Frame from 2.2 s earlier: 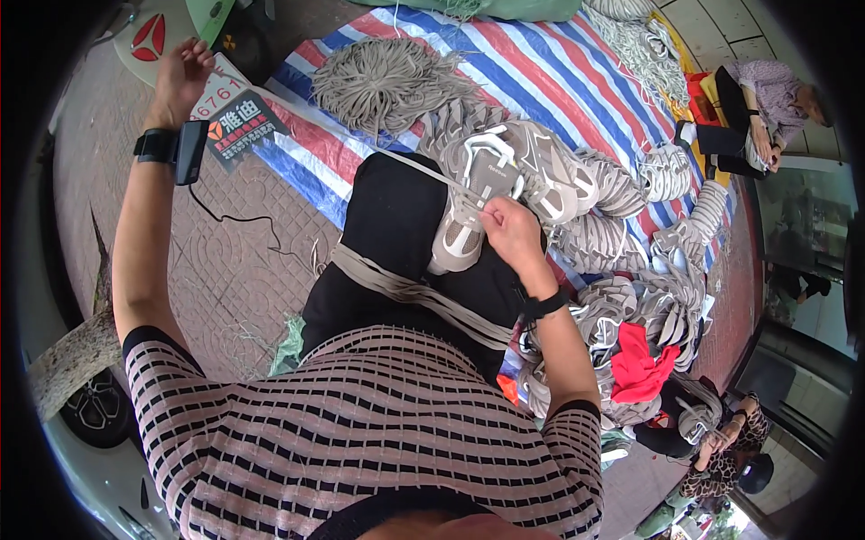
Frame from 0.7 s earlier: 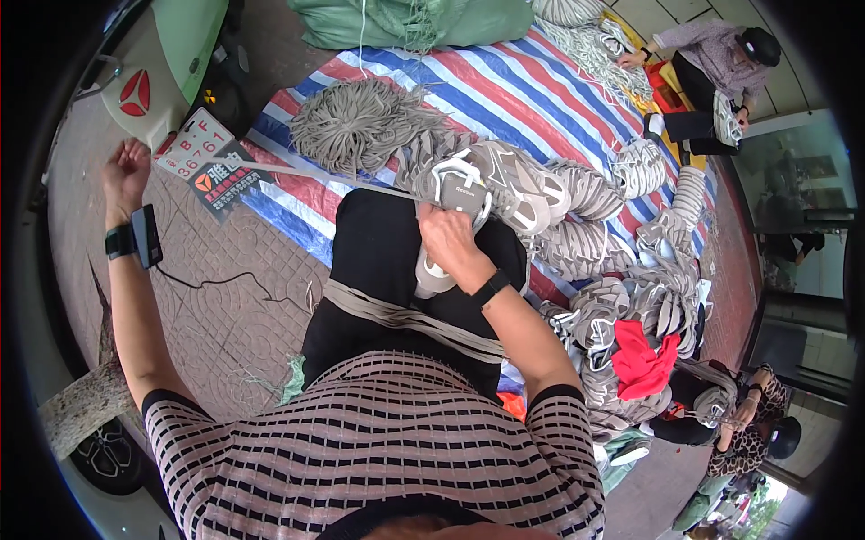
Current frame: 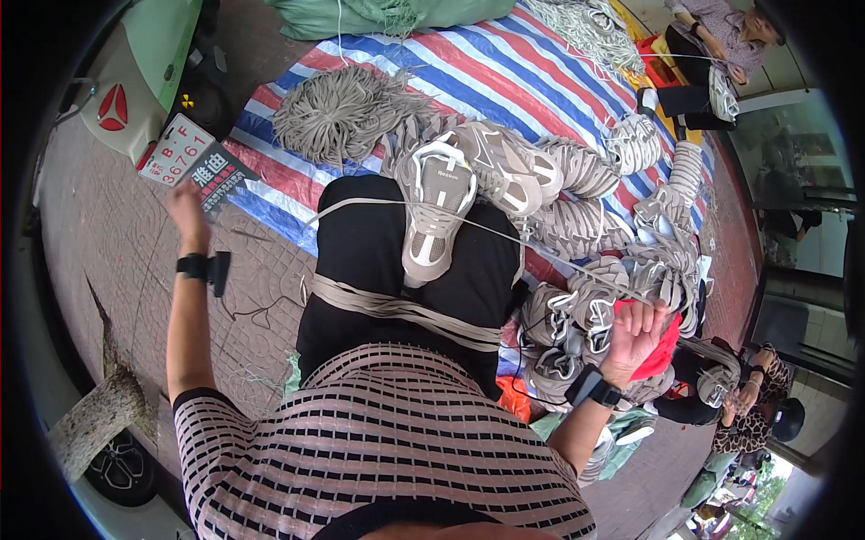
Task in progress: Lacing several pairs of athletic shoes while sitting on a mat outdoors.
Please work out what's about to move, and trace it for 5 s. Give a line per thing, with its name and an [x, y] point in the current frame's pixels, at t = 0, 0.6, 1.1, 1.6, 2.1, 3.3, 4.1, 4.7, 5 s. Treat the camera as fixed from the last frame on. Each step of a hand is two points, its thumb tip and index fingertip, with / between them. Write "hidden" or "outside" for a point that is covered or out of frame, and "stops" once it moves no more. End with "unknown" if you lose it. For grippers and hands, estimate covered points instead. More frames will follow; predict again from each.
grey and white sneaker upper: [435, 209] [438, 210] [427, 213] [419, 217] [424, 209] stops
flat grey shoelace: [435, 213] [436, 216] [417, 208] [402, 219] [408, 203] [451, 217] [441, 217] [432, 207] [431, 208]
left hand: [192, 179]/[196, 179] [402, 204]/[398, 201] [402, 202]/[400, 202] [389, 200]/[384, 210] [384, 192]/[382, 193] [405, 205]/[411, 201] [420, 206]/[425, 201] [405, 206]/[411, 201] [399, 191]/[404, 180]
right hand: [664, 311]/[658, 308] [647, 290]/[643, 280] [425, 189]/[411, 178] [410, 197]/[401, 192] [407, 197]/[409, 192] [674, 246]/[672, 244] [484, 193]/[474, 190] [445, 203]/[460, 204] [440, 199]/[451, 204]

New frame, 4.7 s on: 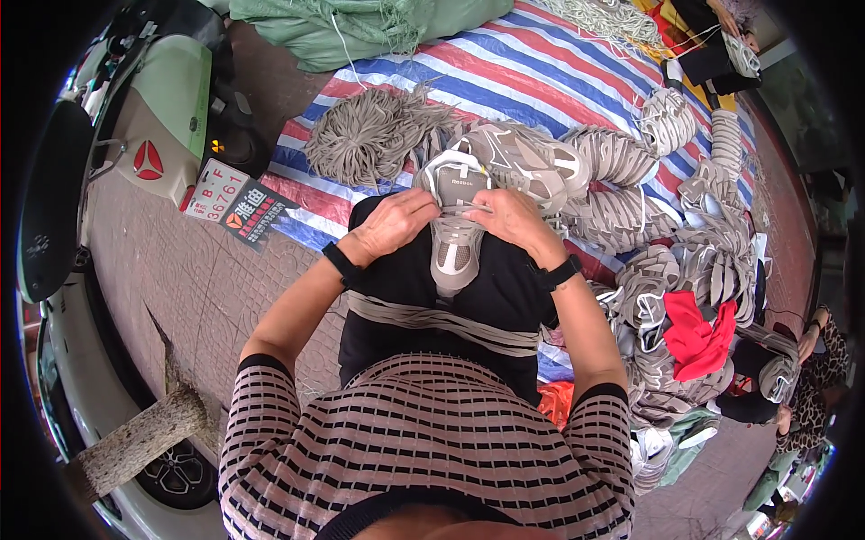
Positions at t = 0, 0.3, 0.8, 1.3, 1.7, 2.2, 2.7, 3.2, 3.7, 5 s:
left hand: [428, 218]/[433, 212] [421, 204]/[423, 194] [428, 216]/[429, 210] [427, 219]/[439, 203] [426, 216]/[430, 211] [426, 214]/[423, 205] [432, 216]/[439, 207] [449, 224]/[453, 214] [428, 222]/[433, 214] [427, 219]/[435, 208]

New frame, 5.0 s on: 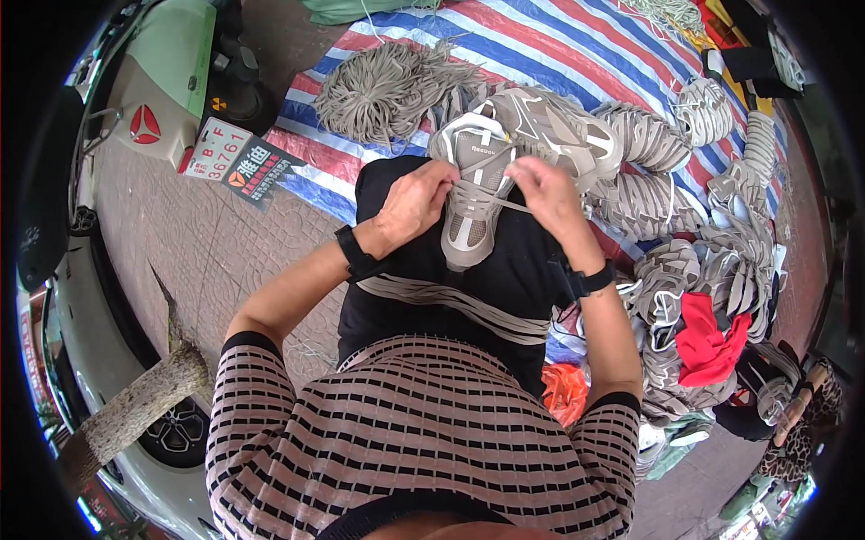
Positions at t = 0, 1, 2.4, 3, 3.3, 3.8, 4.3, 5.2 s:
right hand: [515, 169]/[515, 166] [512, 182]/[510, 178] [487, 195]/[490, 186] [483, 192]/[485, 198] [481, 190]/[479, 195] [495, 163]/[498, 152] [515, 150]/[526, 149] [504, 190]/[508, 188]

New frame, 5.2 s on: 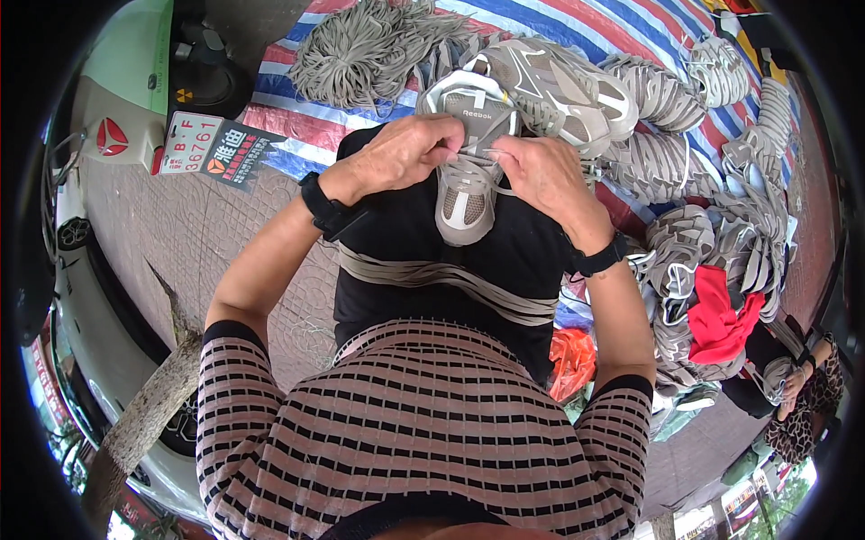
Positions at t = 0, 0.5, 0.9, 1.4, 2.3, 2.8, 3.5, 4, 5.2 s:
grey and white sneaker upper: [468, 157] [469, 157] [471, 158] [472, 160] [461, 155] [462, 149] [449, 144] [467, 154] [473, 154]
flat grey shoelace: [469, 165] [468, 163] [469, 161] [475, 169] [466, 166] [464, 159] [447, 156] [457, 141] [459, 153]
left hand: [444, 156]/[449, 147] [444, 148]/[460, 123] [441, 138]/[459, 116] [477, 139]/[478, 125] [452, 120]/[457, 110] [459, 134]/[467, 126] [436, 117]/[454, 105] [116, 127]/[113, 135] [137, 119]/[139, 117]
right hand: [501, 156]/[506, 153] [488, 146]/[488, 132] [506, 126]/[512, 119] [534, 151]/[531, 144] [507, 160]/[507, 165] [469, 146]/[486, 94] [465, 146]/[474, 111] [518, 138]/[516, 130] [519, 159]/[519, 156]

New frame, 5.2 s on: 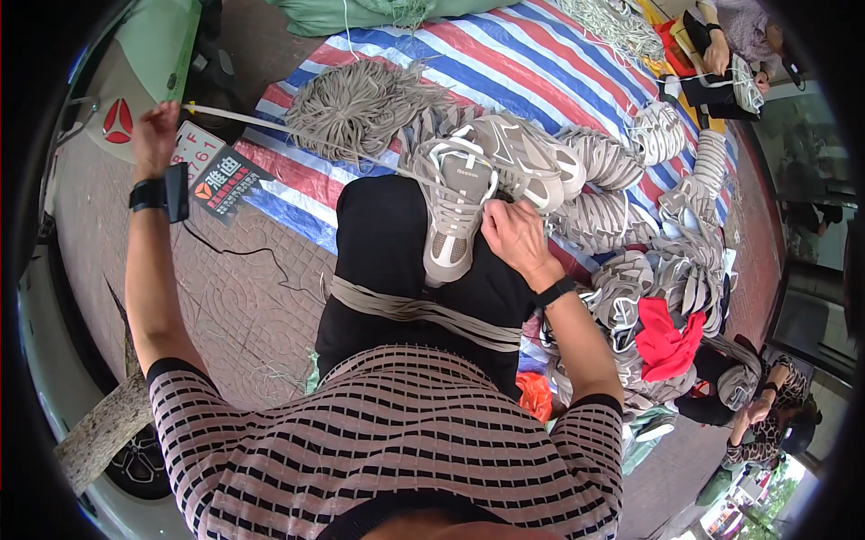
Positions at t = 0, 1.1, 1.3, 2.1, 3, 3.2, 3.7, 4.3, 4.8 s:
grey and white sneaker upper: [454, 211] [452, 208] [448, 206] [448, 206] [447, 210] [444, 210] [447, 209] [432, 206] [434, 206]
flat grey shoelace: [449, 207] [472, 212] [466, 211] [465, 221] [463, 215] [462, 214] [461, 214] [444, 216] [448, 216]
left hand: [158, 107]/[162, 106] [445, 147]/[422, 150] [435, 135]/[424, 135] [144, 196]/[147, 197] [444, 191]/[446, 188] [443, 190]/[448, 186] [440, 192]/[446, 184] [438, 186]/[441, 183] [425, 183]/[436, 175]
right hand: [495, 215]/[497, 211] [704, 372]/[700, 361] [671, 372]/[670, 362] [671, 336]/[670, 327] [587, 240]/[576, 236] [584, 239]/[573, 235] [498, 206]/[496, 197] [458, 196]/[460, 196] [483, 187]/[482, 189]

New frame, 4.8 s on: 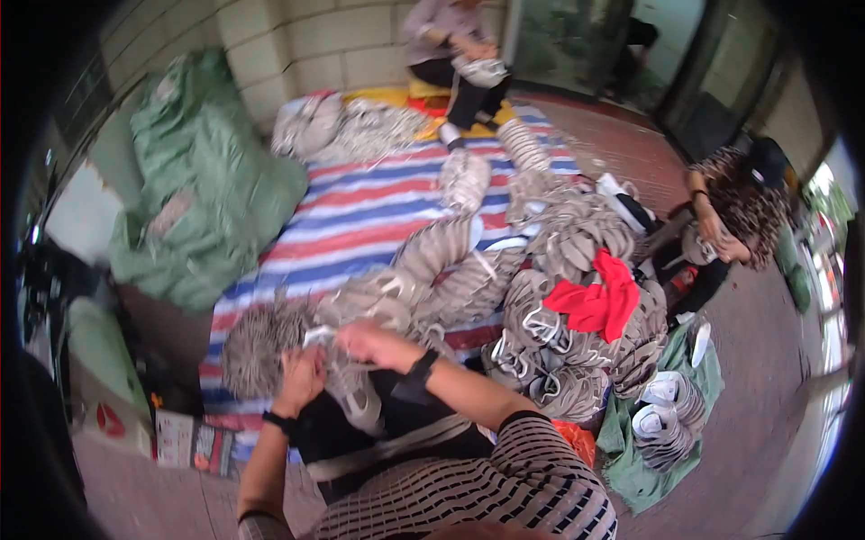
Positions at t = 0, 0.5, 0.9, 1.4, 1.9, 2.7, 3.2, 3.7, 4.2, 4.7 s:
grey and white sneaker upper: [346, 378] [359, 370] [359, 370] [363, 370] [365, 369] [367, 367] [367, 367] [357, 364] [356, 362] [363, 367]
left hand: [319, 369]/[321, 358] [321, 359]/[328, 347] [333, 364]/[332, 362] [341, 367]/[336, 366] [339, 366]/[335, 364] [342, 367]/[336, 367] [351, 357]/[345, 348] [363, 403]/[363, 396] [385, 403]/[385, 394] [329, 360]/[327, 355]
right hand: [345, 344]/[347, 346] [595, 261]/[589, 251] [363, 331]/[363, 328] [363, 355]/[360, 350] [351, 342]/[362, 340] [378, 348]/[376, 348] [363, 331]/[364, 327] [357, 347]/[352, 343] [353, 355]/[352, 354] [358, 348]/[352, 348]

